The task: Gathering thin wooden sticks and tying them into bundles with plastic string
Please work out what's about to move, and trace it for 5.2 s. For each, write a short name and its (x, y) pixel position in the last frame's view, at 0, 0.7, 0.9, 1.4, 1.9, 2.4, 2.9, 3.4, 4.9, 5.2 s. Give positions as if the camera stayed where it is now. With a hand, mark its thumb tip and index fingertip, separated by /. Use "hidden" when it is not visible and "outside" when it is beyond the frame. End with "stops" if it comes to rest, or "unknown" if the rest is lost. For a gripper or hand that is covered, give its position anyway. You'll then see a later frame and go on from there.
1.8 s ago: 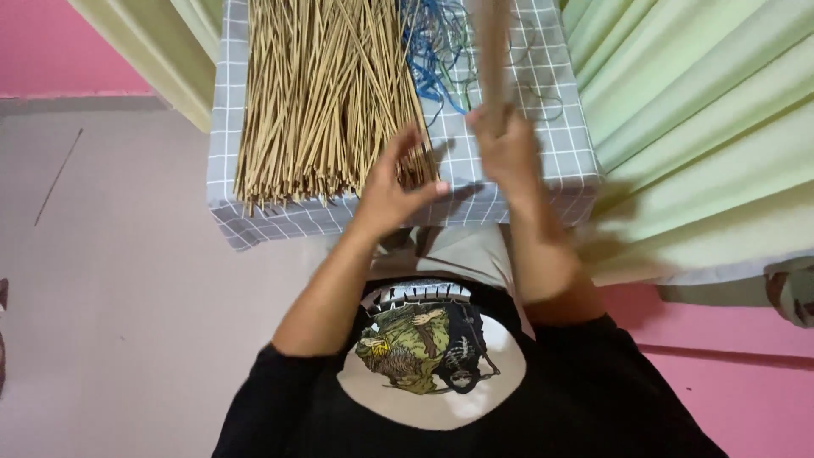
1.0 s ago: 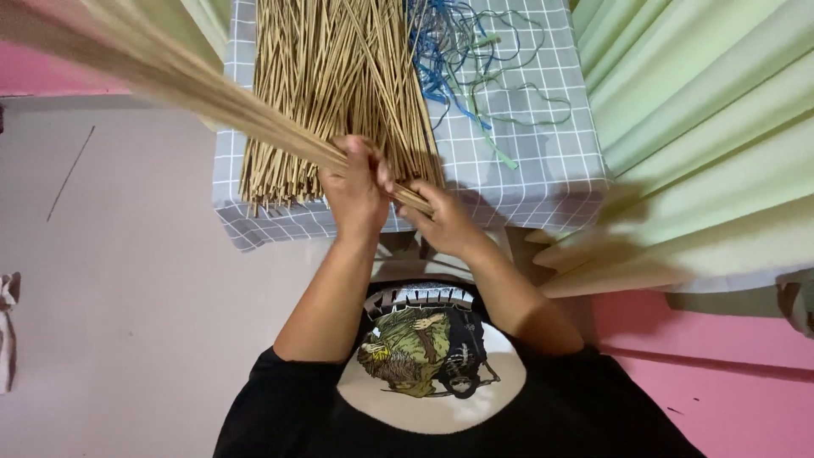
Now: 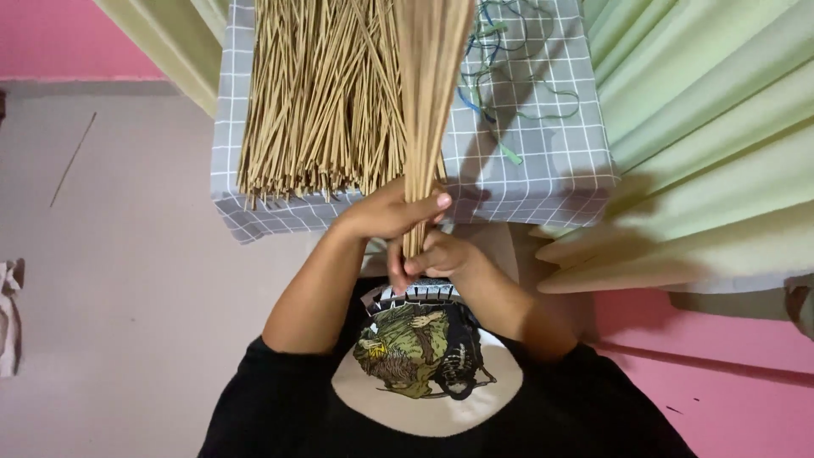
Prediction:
bundle of thin wooden sticks: (432, 64) (534, 66) (528, 67) (525, 65) (535, 60) (539, 68) (575, 66) (586, 71) (273, 68) (276, 70)
left hand: (444, 199)/(430, 219) (387, 119)/(382, 123) (379, 113)/(372, 122) (360, 114)/(357, 122) (416, 161)/(424, 168) (432, 173)/(436, 177) (412, 165)/(421, 170) (425, 173)/(431, 174) (450, 128)/(440, 119) (398, 123)/(401, 120)
right hand: (410, 272)/(396, 274) (468, 176)/(479, 207) (465, 176)/(477, 208) (460, 171)/(468, 200) (446, 143)/(437, 146) (442, 148)/(441, 157) (460, 142)/(455, 145) (453, 143)/(452, 141) (441, 160)/(440, 164) (423, 181)/(427, 174)

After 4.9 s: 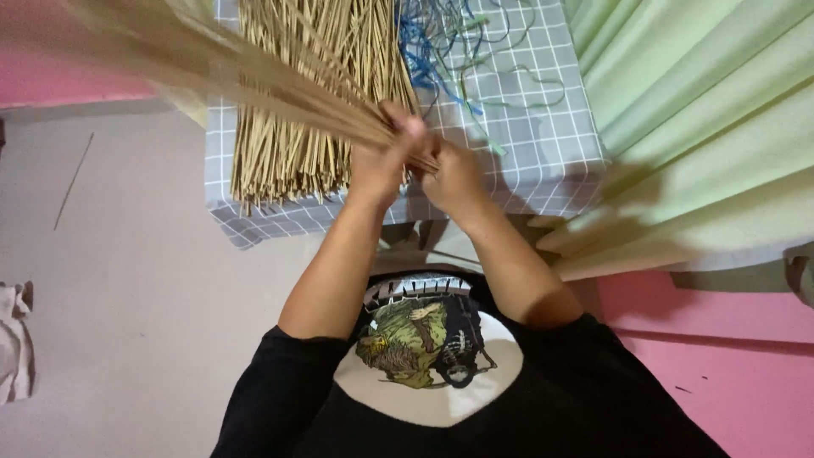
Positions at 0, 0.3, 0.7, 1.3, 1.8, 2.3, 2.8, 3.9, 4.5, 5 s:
bundle of thin wooden sticks: (248, 76) (252, 78) (238, 89) (183, 122) (427, 73) (516, 64) (498, 68) (495, 65) (463, 70) (304, 80)
left hand: (428, 126)/(419, 118) (376, 124)/(380, 121) (352, 120)/(366, 133) (321, 134)/(344, 178) (434, 195)/(411, 219) (301, 137)/(298, 147) (299, 131)/(295, 138) (346, 175)/(355, 175) (412, 189)/(388, 146) (408, 149)/(396, 144)
right hand: (424, 158)/(423, 163) (407, 180)/(411, 173) (410, 179)/(411, 166) (418, 172)/(404, 165) (400, 235)/(414, 255) (461, 177)/(466, 208) (452, 182)/(459, 211) (432, 168)/(409, 168) (422, 175)/(422, 182) (387, 215)/(399, 227)

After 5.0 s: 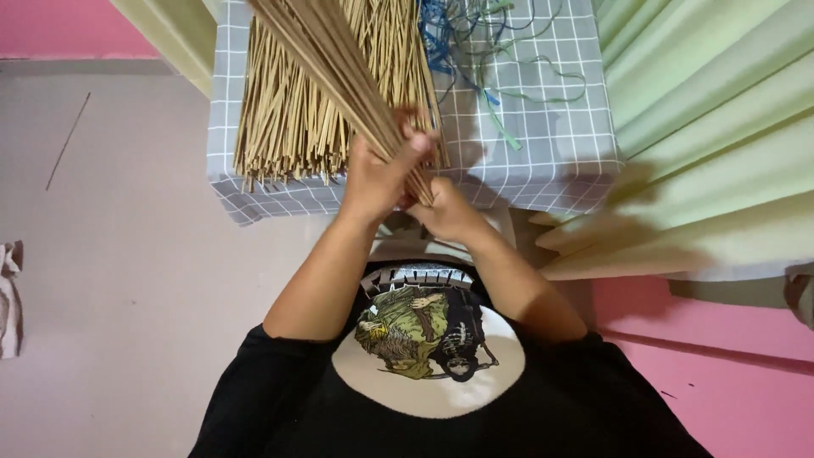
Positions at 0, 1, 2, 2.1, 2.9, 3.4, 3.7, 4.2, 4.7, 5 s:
bundle of thin wooden sticks: (324, 51) (281, 76) (196, 101) (190, 109) (224, 76) (213, 125) (243, 141) (248, 155) (256, 165) (255, 167)
green plastic string: (496, 93) (496, 93) (496, 93) (496, 93) (496, 93) (496, 93) (496, 93) (491, 53) (490, 74) (530, 95)
left hand: (430, 131)/(417, 125) (398, 183)/(390, 203) (326, 132)/(342, 179) (328, 135)/(344, 181) (388, 185)/(374, 215) (416, 185)/(418, 177) (393, 162)/(389, 170) (359, 124)/(351, 129) (354, 135)/(345, 137) (357, 138)/(344, 139)
right hand: (399, 199)/(411, 212) (389, 252)/(401, 256) (404, 205)/(397, 196) (399, 216)/(410, 217) (382, 239)/(416, 246) (415, 232)/(431, 235) (412, 190)/(429, 185) (472, 79)/(477, 69) (487, 50)/(507, 57) (549, 49)/(539, 44)

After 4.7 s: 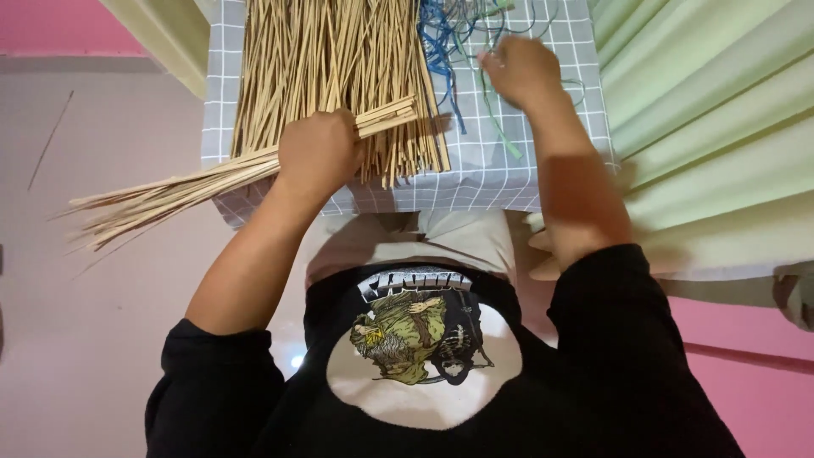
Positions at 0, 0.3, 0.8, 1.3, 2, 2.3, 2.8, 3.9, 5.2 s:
bundle of thin wooden sticks: (248, 169) (246, 171) (243, 163) (305, 175) (285, 178) (285, 175) (245, 179) (271, 166) (244, 163)
green plastic string: (486, 79) (526, 101) (741, 78) (434, 158) (419, 191) (455, 193) (408, 198) (422, 191) (428, 191)
left hand: (349, 140)/(339, 141) (352, 143)/(339, 143) (338, 127)/(332, 129) (419, 184)/(400, 157) (408, 129)/(399, 121) (431, 189)/(419, 183) (376, 143)/(359, 148) (414, 183)/(394, 182) (412, 188)/(398, 177)
right hand: (482, 54)/(502, 61) (544, 54)/(534, 49) (776, 45)/(775, 28) (445, 132)/(419, 128) (439, 225)/(426, 219) (499, 154)/(521, 163) (440, 250)/(429, 250) (445, 180)/(457, 179) (445, 168)/(435, 174)

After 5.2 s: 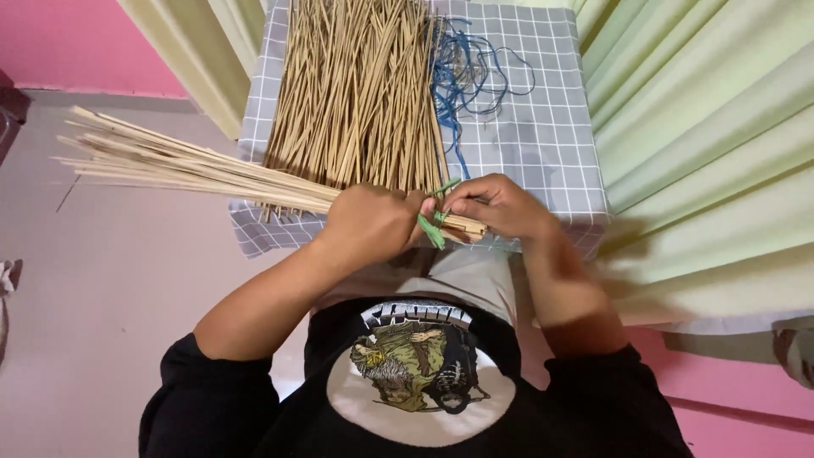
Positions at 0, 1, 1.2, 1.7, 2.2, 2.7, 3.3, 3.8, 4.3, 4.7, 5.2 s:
bundle of thin wooden sticks: (273, 188) (285, 208) (285, 209) (283, 212) (265, 215) (286, 210) (281, 215) (294, 222) (298, 206) (256, 194) (260, 205)
green plastic string: (438, 219) (423, 208) (422, 209) (421, 209) (419, 214) (421, 205) (430, 223) (428, 241) (433, 231) (421, 217) (422, 226)
left hand: (421, 219)/(409, 209) (412, 193)/(394, 205) (413, 194)/(393, 208) (411, 193)/(390, 208) (407, 202)/(387, 211) (408, 203)/(397, 195) (409, 222)/(404, 208) (423, 237)/(408, 230) (429, 235)/(417, 220) (399, 210)/(388, 203) (400, 222)/(393, 220)
right hand: (452, 203)/(442, 208) (426, 251)/(427, 251) (431, 253)/(430, 251) (436, 254)/(430, 251) (455, 237)/(436, 237) (434, 221)/(427, 218) (434, 225)/(423, 215) (444, 208)/(434, 203) (448, 201)/(437, 199) (456, 187)/(438, 184) (444, 218)/(454, 242)

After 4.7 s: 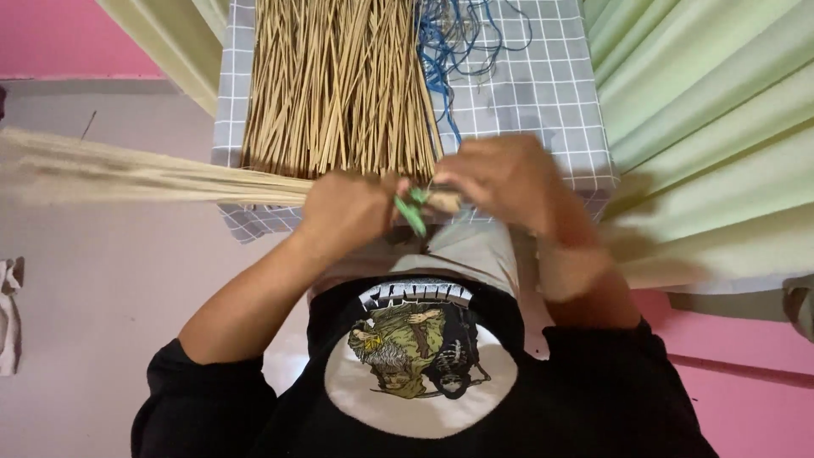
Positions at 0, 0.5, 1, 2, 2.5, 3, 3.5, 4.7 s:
bundle of thin wooden sticks: (242, 186) (247, 197) (230, 207) (248, 186) (248, 100) (466, 43) (472, 60) (468, 88)
green plastic string: (416, 201) (418, 210) (408, 198) (431, 227) (434, 217) (496, 176) (466, 193) (456, 187)
left hand: (392, 195)/(381, 187) (395, 207)/(387, 205) (390, 190)/(373, 195) (411, 223)/(401, 210) (415, 199)/(401, 191) (495, 158)/(506, 144) (460, 209)/(464, 156) (447, 195)/(452, 190)
right hand: (451, 168)/(431, 166) (440, 201)/(452, 225) (431, 231)/(415, 224) (446, 200)/(441, 198) (462, 190)/(458, 198) (492, 189)/(487, 192) (481, 191)/(474, 192) (452, 190)/(450, 176)

